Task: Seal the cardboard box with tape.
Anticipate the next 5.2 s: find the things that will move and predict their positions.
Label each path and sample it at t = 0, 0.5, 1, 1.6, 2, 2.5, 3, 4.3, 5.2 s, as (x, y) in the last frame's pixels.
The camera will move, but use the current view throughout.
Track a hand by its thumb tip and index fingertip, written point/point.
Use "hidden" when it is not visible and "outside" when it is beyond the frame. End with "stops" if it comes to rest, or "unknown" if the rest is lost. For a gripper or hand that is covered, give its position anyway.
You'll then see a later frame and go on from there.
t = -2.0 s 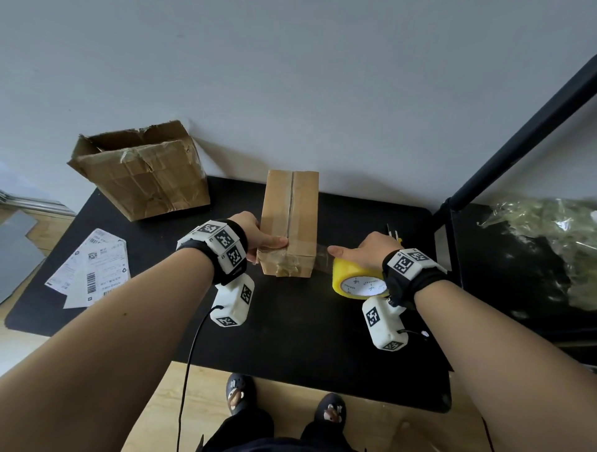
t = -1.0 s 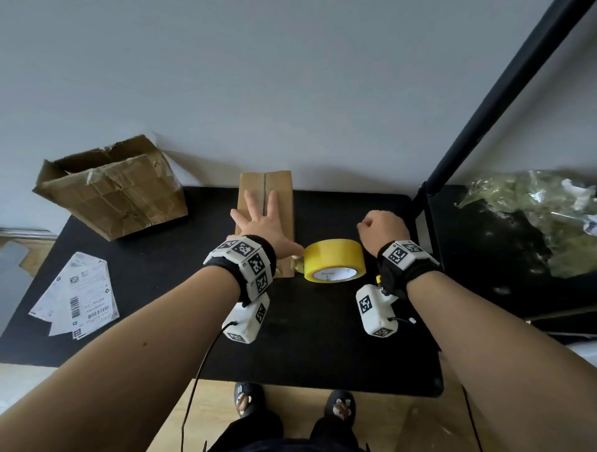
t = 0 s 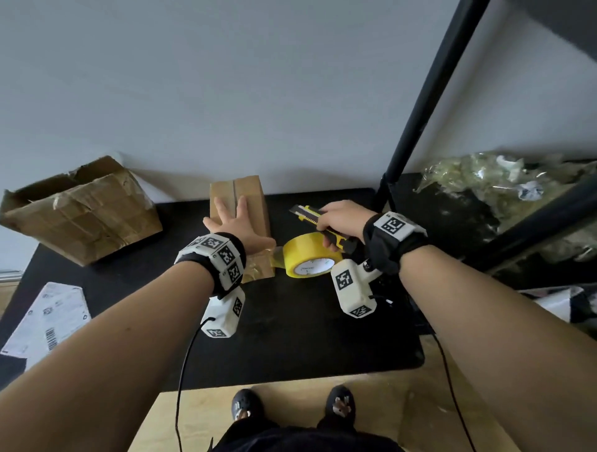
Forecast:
yellow tape roll: (311, 255) (311, 255) (311, 255) (311, 255) (311, 255) (316, 241) (322, 224) (216, 238) (216, 238)
yellow and black utility knife: (322, 226) (314, 258) (298, 263) (298, 274) (310, 245) (332, 225) (325, 216) (295, 220) (295, 220)
left hand: (272, 245)/(242, 196) (273, 244)/(242, 196) (271, 246)/(243, 196) (265, 245)/(237, 195) (264, 261)/(239, 199) (305, 242)/(296, 229) (302, 222)/(302, 227) (219, 264)/(224, 210) (221, 266)/(219, 206)
right hand: (321, 226)/(317, 227) (313, 254)/(314, 254) (302, 259)/(304, 261) (310, 267)/(311, 262) (315, 248)/(321, 254) (334, 224)/(332, 232) (331, 230)/(325, 214) (226, 265)/(241, 221) (219, 266)/(238, 217)

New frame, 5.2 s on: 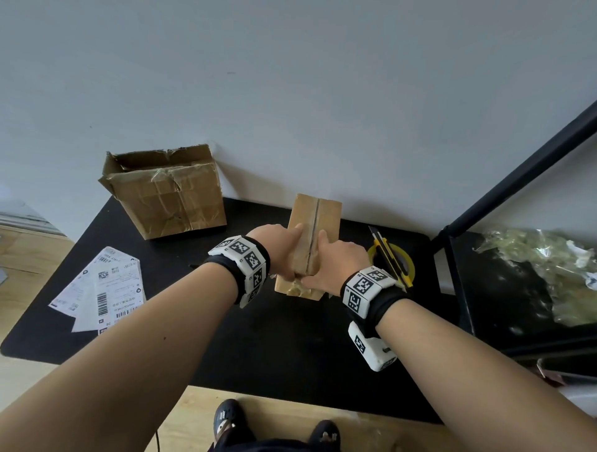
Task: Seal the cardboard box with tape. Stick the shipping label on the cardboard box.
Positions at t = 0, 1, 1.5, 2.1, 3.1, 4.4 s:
small sealed cardboard box: (310, 244) (310, 246) (310, 249) (311, 246) (299, 237) (293, 246)
left hand: (298, 277)/(305, 219) (278, 280)/(302, 219) (279, 279)/(303, 222) (290, 282)/(302, 223) (252, 256)/(257, 255) (238, 218)/(235, 222)
right hand: (298, 277)/(321, 234) (329, 287)/(323, 228) (329, 284)/(322, 229) (313, 286)/(323, 234) (328, 240)/(343, 218) (297, 211)/(294, 202)

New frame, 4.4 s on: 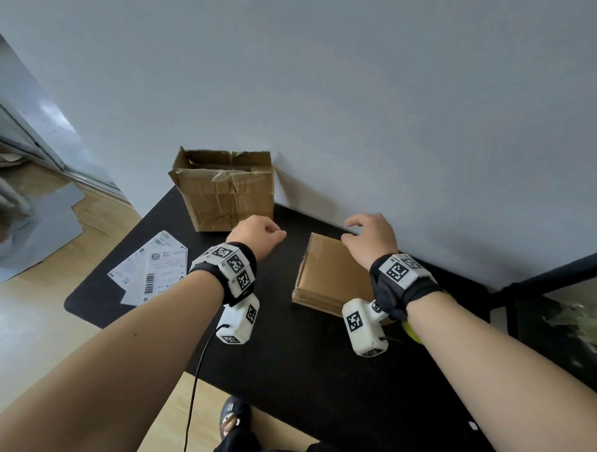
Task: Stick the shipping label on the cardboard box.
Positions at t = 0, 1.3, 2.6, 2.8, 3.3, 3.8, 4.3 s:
printed shipping label: (164, 272) (165, 276) (158, 277) (162, 271) (158, 266) (217, 217) (283, 201)
printed shipping label: hidden hidden (206, 260) (215, 262) (219, 276) stops
left hand: (286, 231)/(282, 234) (156, 256)/(150, 258) (151, 254)/(147, 259) (147, 259)/(143, 263) (160, 244)/(155, 250) (189, 234)/(189, 236) (243, 206)/(238, 211)
right hand: (347, 236)/(345, 225) (187, 268)/(185, 264) (191, 252)/(197, 257) (205, 250)/(208, 254) (171, 248)/(173, 250) (243, 203)/(242, 208) (317, 201)/(315, 208)

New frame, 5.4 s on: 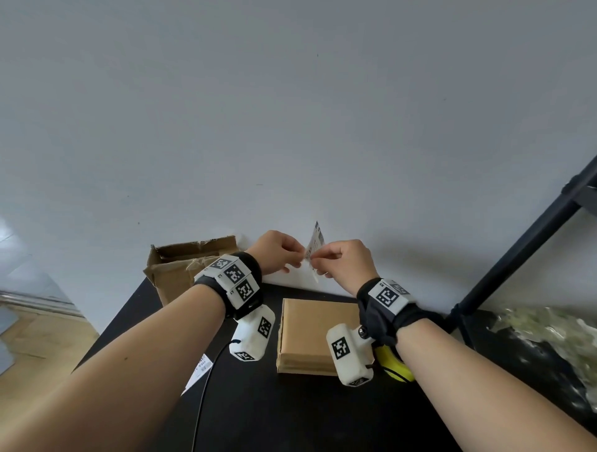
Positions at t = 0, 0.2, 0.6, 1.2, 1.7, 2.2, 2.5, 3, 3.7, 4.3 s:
printed shipping label: (315, 247) (308, 257) (308, 252) (312, 265) (314, 262) (298, 268) (303, 277) (331, 265) (323, 263) (332, 299)
white label backing paper: hidden hidden hidden hidden (303, 260) (253, 284) (241, 315) (243, 339) (225, 320) (225, 320)
left hand: (303, 253)/(304, 254) (308, 251)/(309, 253) (317, 245)/(318, 249) (318, 244)/(319, 249) (295, 251)/(292, 259) (226, 293)/(220, 304) (201, 323)/(193, 332) (212, 320)/(204, 327) (307, 268)/(307, 270) (308, 314)/(306, 283)
right hand: (311, 263)/(310, 259) (314, 258)/(313, 256) (321, 250)/(318, 248) (322, 246)/(320, 247) (327, 254)/(323, 257) (331, 261)/(325, 265) (340, 262)/(336, 263) (353, 269)/(351, 270) (321, 275)/(322, 274) (351, 306)/(357, 303)

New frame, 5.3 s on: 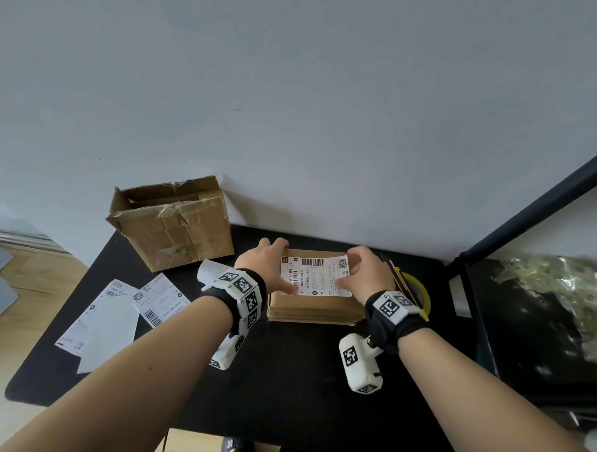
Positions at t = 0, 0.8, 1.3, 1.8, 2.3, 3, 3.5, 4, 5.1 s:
small sealed cardboard box: (315, 287) (315, 287) (315, 287) (315, 287) (316, 288) (319, 250) (326, 234) stops
yellow tape roll: (412, 296) (412, 296) (412, 296) (412, 296) (412, 296) (412, 296) (412, 296) (412, 296) (433, 299)
printed shipping label: (315, 276) (315, 277) (314, 279) (313, 281) (315, 281) (313, 262) (316, 256) (317, 259) (308, 260)
left hand: (298, 291)/(288, 241) (286, 293)/(293, 249) (296, 251)/(286, 250) (288, 241)/(285, 247) (287, 293)/(274, 266) (296, 228)/(291, 231) (293, 230)/(288, 223) (294, 238)/(283, 223) (400, 279)/(401, 263)
right hand: (336, 280)/(347, 253) (342, 289)/(348, 246) (339, 256)/(349, 254) (329, 252)/(348, 258) (343, 258)/(356, 268) (348, 250)/(359, 236) (362, 247)/(368, 217) (361, 250)/(364, 219) (400, 304)/(407, 295)

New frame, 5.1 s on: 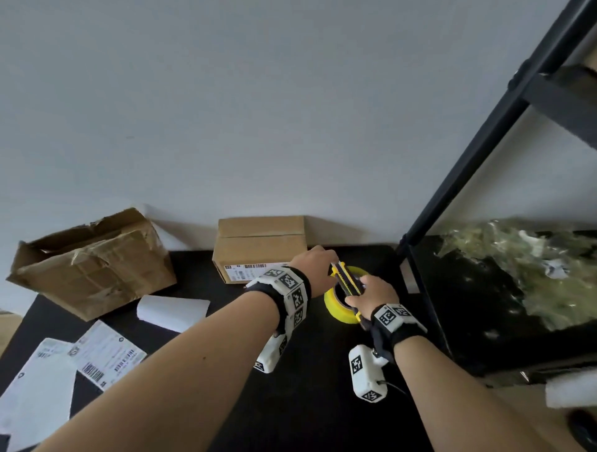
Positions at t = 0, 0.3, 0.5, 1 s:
yellow tape roll: (348, 295) (356, 288) stops
yellow and black utility knife: (348, 284) (375, 276) (388, 277) (396, 290)
left hand: (336, 275)/(338, 258) (339, 268)/(339, 256) (339, 275)/(335, 263) (337, 285)/(327, 272)
right hand: (347, 299)/(355, 288) (371, 278)/(371, 285) (387, 275)/(384, 287) (395, 291)/(392, 291)

